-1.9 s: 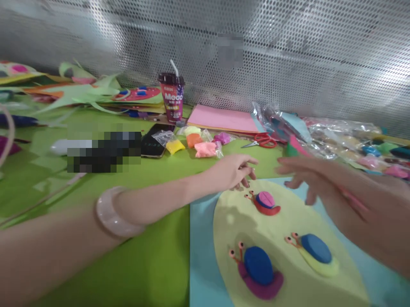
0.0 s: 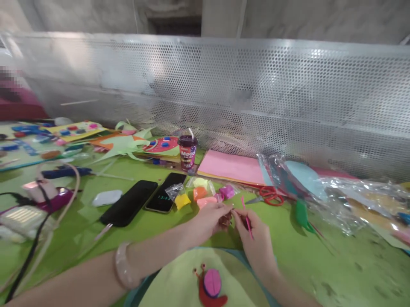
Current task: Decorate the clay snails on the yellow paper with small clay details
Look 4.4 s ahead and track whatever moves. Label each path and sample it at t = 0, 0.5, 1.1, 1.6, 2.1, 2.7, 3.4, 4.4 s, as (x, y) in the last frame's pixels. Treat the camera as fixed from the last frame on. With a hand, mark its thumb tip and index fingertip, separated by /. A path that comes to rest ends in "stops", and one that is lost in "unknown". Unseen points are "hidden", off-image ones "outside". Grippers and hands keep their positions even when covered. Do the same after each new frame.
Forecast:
pink plastic sculpting tool: (248, 222) (253, 223) (252, 222) (250, 223) (252, 223) (253, 222) (249, 225) (246, 231)
left hand: (235, 202)/(231, 212) (240, 212)/(233, 220) (240, 214)/(234, 219) (239, 213)/(234, 218) (238, 213)/(232, 218) (240, 213)/(231, 218) (239, 214)/(231, 220) (232, 209)/(229, 216)
right hand: (235, 212)/(231, 216) (240, 220)/(237, 224) (241, 216)/(238, 218) (239, 216)/(235, 216) (238, 218)/(235, 218) (240, 217)/(237, 218) (238, 218)/(232, 217) (239, 230)/(234, 233)

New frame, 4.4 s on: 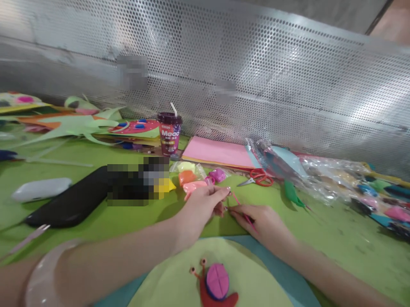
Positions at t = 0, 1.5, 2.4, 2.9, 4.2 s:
pink plastic sculpting tool: (244, 212) (252, 229) (244, 221) (256, 211) (257, 220)
left hand: (230, 188)/(227, 197) (229, 188)/(226, 197) (230, 190)/(229, 198) (228, 191)/(226, 196) (231, 204)/(228, 209)
right hand: (237, 213)/(231, 216) (238, 230)/(234, 237) (238, 223)/(230, 225) (251, 199)/(243, 214) (258, 198)/(249, 224)

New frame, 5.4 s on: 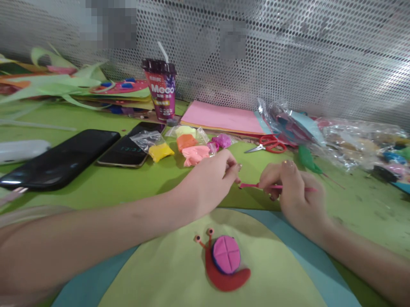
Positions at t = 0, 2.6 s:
pink plastic sculpting tool: (274, 187) (225, 213)
left hand: (238, 167)/(236, 174) (231, 163)/(226, 170)
right hand: (282, 163)/(263, 193) (200, 184)/(215, 243)

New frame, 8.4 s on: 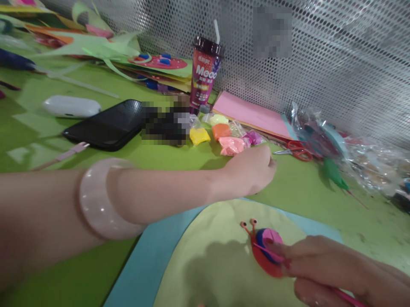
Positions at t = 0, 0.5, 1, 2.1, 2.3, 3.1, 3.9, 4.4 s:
pink plastic sculpting tool: hidden hidden hidden (353, 211) (346, 209) (350, 215) (346, 210) (340, 210)
left hand: (277, 161)/(271, 168) (278, 161)/(272, 169) (283, 162)/(277, 168) (303, 159)/(290, 168) (304, 160)/(290, 169) (303, 164)/(296, 171) (303, 165)/(294, 171) (298, 170)/(292, 172)

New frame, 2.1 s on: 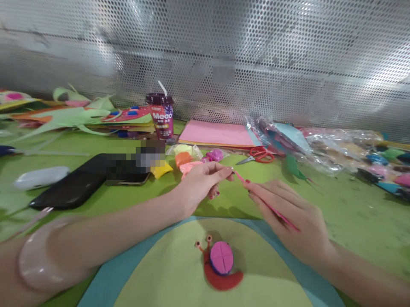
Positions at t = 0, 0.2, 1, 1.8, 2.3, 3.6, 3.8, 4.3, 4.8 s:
pink plastic sculpting tool: (266, 203) (264, 202) (266, 207) (265, 203) (263, 204) (245, 200) (250, 198) (247, 204) (260, 193)
left hand: (234, 167)/(231, 177) (235, 168)/(231, 177) (236, 171)/(236, 178) (236, 172)/(236, 178) (236, 176)/(237, 179) (221, 165)/(224, 168) (222, 165)/(224, 169) (223, 167)/(224, 171) (224, 167)/(224, 171)
right hand: (256, 201)/(245, 188) (254, 199)/(243, 187) (255, 203)/(242, 192) (255, 199)/(243, 190) (255, 199)/(241, 191) (237, 197)/(229, 196) (240, 195)/(232, 195) (238, 201)/(232, 200) (249, 191)/(239, 188)

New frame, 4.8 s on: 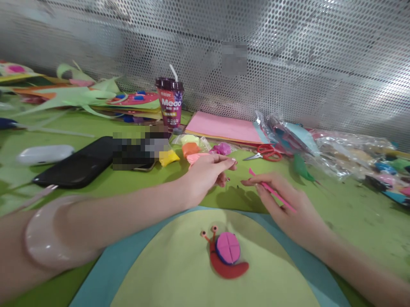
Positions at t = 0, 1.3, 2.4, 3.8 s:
pink plastic sculpting tool: (272, 190) (266, 184) (285, 226) outside
tiny black clay strip: (238, 187) (237, 187) (245, 269) outside
left hand: (235, 161)/(234, 165) (236, 176)/(236, 180) (235, 175)/(234, 176) (233, 180)/(233, 178)
right hand: (260, 187)/(249, 183) (255, 182)/(246, 190) (284, 226)/(278, 245) outside

